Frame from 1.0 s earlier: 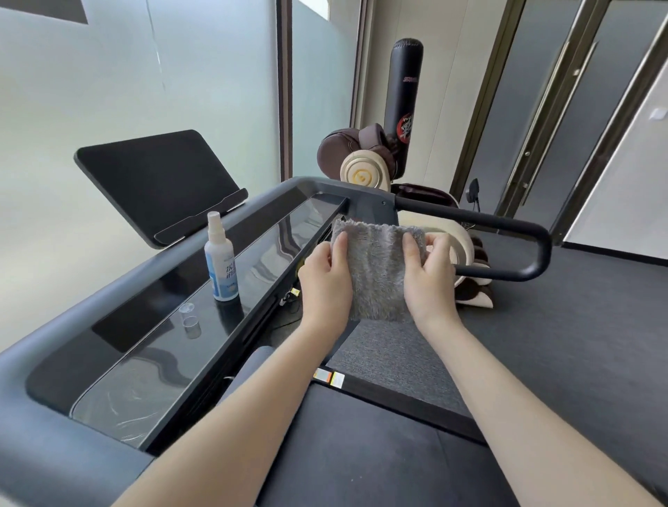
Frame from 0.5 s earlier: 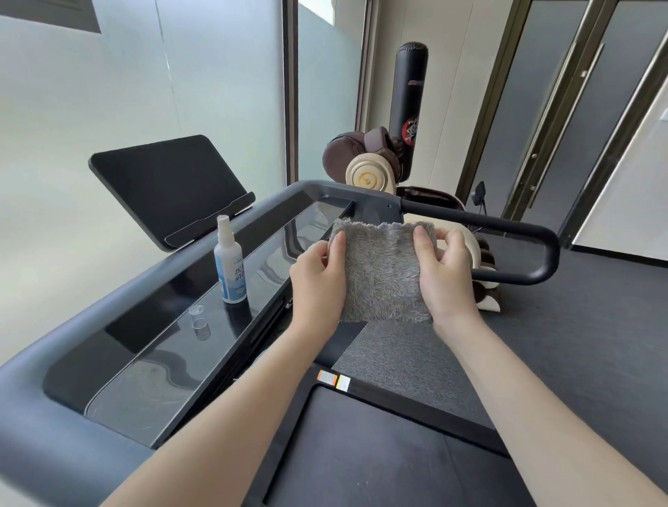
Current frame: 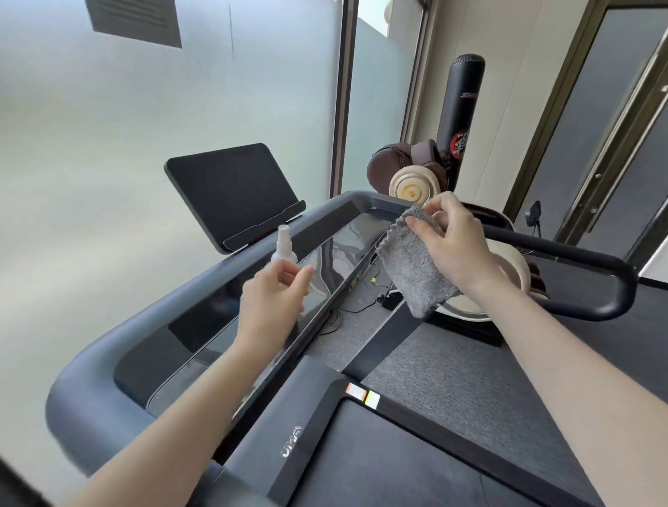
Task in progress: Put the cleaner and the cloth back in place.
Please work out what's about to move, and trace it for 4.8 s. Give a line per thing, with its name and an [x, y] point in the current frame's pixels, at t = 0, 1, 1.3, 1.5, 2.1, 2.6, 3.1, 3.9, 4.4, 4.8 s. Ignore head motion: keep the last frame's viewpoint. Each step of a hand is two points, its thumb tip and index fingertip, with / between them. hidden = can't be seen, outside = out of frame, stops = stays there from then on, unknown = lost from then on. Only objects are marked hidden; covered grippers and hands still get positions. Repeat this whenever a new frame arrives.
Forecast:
gray cleaning cloth: [415, 263] [309, 252] [319, 270] [318, 273] [321, 268] [285, 274] stops
clear plastic bottle cap: [251, 325] [251, 325] [251, 325] [251, 325] [251, 325] [251, 325] [253, 322] [286, 218] [281, 232] [283, 232]
left hand: [308, 264]/[305, 279] [295, 283]/[287, 267] [294, 282]/[287, 266] [292, 283]/[286, 270] stops
right hand: [406, 215]/[422, 215] [296, 222]/[300, 224] [313, 253]/[316, 247] [316, 258]/[318, 249] [298, 276]/[294, 259] [273, 319]/[273, 317] [246, 324]/[253, 320] [281, 214]/[285, 206] [279, 234]/[280, 235] [278, 233]/[283, 236]

